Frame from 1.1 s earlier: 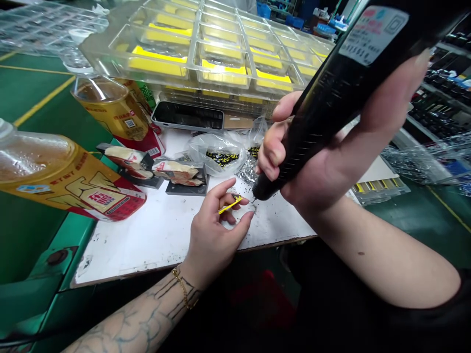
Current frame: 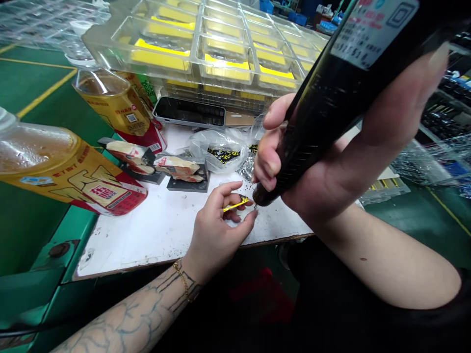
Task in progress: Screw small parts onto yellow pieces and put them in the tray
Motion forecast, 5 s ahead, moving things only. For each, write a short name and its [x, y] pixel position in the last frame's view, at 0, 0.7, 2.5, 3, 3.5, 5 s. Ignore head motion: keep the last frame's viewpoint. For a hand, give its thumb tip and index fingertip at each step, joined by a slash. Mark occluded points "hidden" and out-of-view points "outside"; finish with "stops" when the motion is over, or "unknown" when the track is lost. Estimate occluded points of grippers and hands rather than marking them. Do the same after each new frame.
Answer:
black electric screwdriver: [335, 90] [371, 93] hidden [376, 72] [379, 53] hidden
yellow plastic piece: [236, 205] [248, 212] [249, 212] [248, 212] [244, 220] [319, 69]
left hand: [255, 213]/[241, 186] [260, 213]/[261, 210] [259, 212]/[264, 207] [260, 212]/[262, 204] [260, 221]/[261, 217] [255, 207]/[251, 205]

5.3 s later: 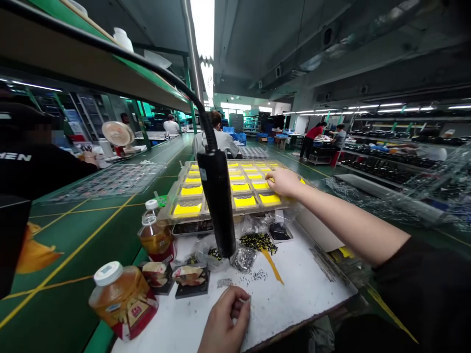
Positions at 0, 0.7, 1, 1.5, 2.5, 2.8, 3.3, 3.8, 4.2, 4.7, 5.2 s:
yellow plastic piece: [261, 186] [263, 190] [264, 188] [264, 247] [245, 305] [245, 304] [239, 302] [238, 300] [239, 304] [241, 313] [240, 312]
small black and yellow part: hidden hidden hidden hidden hidden hidden hidden hidden [259, 272] [243, 287] [243, 290]
left hand: [250, 301]/[250, 303] [249, 308]/[251, 315] [248, 307]/[250, 314] [248, 301]/[246, 290] [253, 313]/[252, 313] [253, 311]/[248, 320] [253, 301]/[246, 302] [252, 299]/[247, 303] [254, 303]/[247, 310] [252, 316]/[251, 313] [253, 315]/[251, 313]
right hand: [268, 185]/[268, 180] [265, 190]/[264, 185] [265, 187]/[266, 182] [276, 243]/[276, 227] [246, 301]/[243, 302] [245, 310]/[244, 302] [278, 257]/[275, 260] [278, 259]/[281, 264] [260, 274]/[261, 272] [243, 288]/[246, 284] [244, 290]/[246, 286]

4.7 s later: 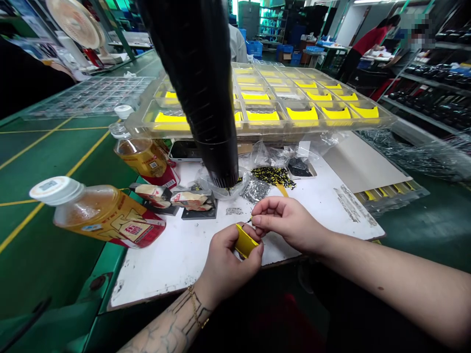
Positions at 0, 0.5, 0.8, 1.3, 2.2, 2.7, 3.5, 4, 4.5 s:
yellow plastic piece: [246, 241] [245, 241] [245, 241] [243, 237] [244, 232] [246, 236] [250, 240] [245, 223] [252, 227]
small black and yellow part: [249, 220] [250, 222] [249, 222] [249, 225] [247, 226] [249, 228] [252, 231] [254, 219] [261, 223]
left hand: [259, 246]/[257, 243] [260, 245]/[258, 243] [260, 244]/[258, 244] [256, 248]/[250, 253] [257, 241]/[261, 227] [257, 246]/[261, 242] [257, 251]/[265, 245] [247, 230]/[253, 212] [254, 234]/[262, 217]
right hand: [250, 222]/[254, 216] [251, 223]/[254, 218] [251, 224]/[253, 219] [252, 226]/[254, 223] [251, 227]/[252, 232] [251, 227]/[256, 239] [253, 229]/[258, 241] [256, 219]/[258, 231] [259, 229]/[268, 247]

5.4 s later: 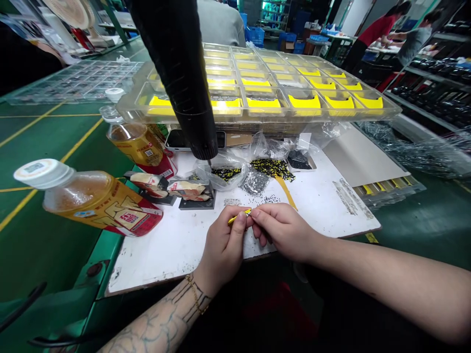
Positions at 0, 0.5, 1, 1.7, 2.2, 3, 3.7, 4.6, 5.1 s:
left hand: [243, 216]/[249, 216] [246, 218]/[252, 229] [241, 216]/[248, 224] [248, 225]/[247, 223] [245, 224]/[247, 227] [241, 221]/[244, 223] [245, 223]/[242, 222] [252, 225]/[249, 222] [253, 227]/[249, 224]
right hand: [250, 212]/[253, 233] [251, 221]/[255, 241] [245, 221]/[249, 242] [254, 224]/[260, 243] [250, 223]/[249, 242] [251, 223]/[250, 243] [251, 220]/[248, 240] [255, 221]/[252, 230] [254, 220]/[251, 230]

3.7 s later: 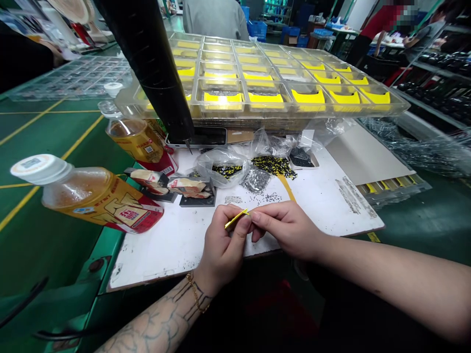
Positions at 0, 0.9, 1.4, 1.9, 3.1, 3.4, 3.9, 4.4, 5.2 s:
left hand: [246, 220]/[243, 220] [253, 223]/[250, 220] stops
right hand: [252, 218]/[249, 238] [256, 219]/[253, 228] [255, 218]/[251, 228] [256, 218]/[254, 226] [255, 219]/[255, 231] stops

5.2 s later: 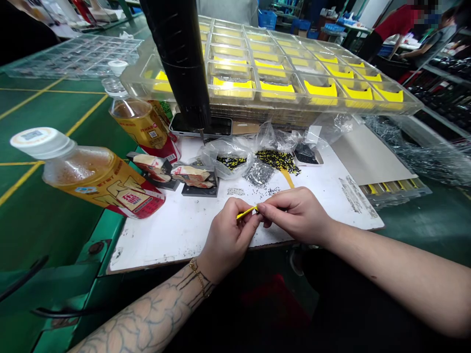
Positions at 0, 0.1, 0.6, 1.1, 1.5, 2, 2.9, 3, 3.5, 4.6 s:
black electric screwdriver: [179, 51] [179, 51] [179, 51] [179, 51] [179, 51] [179, 51] [180, 14] [178, 22] [366, 92] [355, 92]
left hand: [258, 215]/[251, 216] [256, 215]/[251, 215] [256, 215]/[250, 215] [257, 215]/[250, 216] [255, 212]/[251, 204] [258, 212]/[259, 204] [264, 216]/[261, 216] stops
right hand: [261, 208]/[260, 222] [261, 208]/[259, 222] [261, 212]/[256, 220] [259, 209]/[256, 221] [257, 213]/[254, 212] [261, 204]/[262, 211] unknown

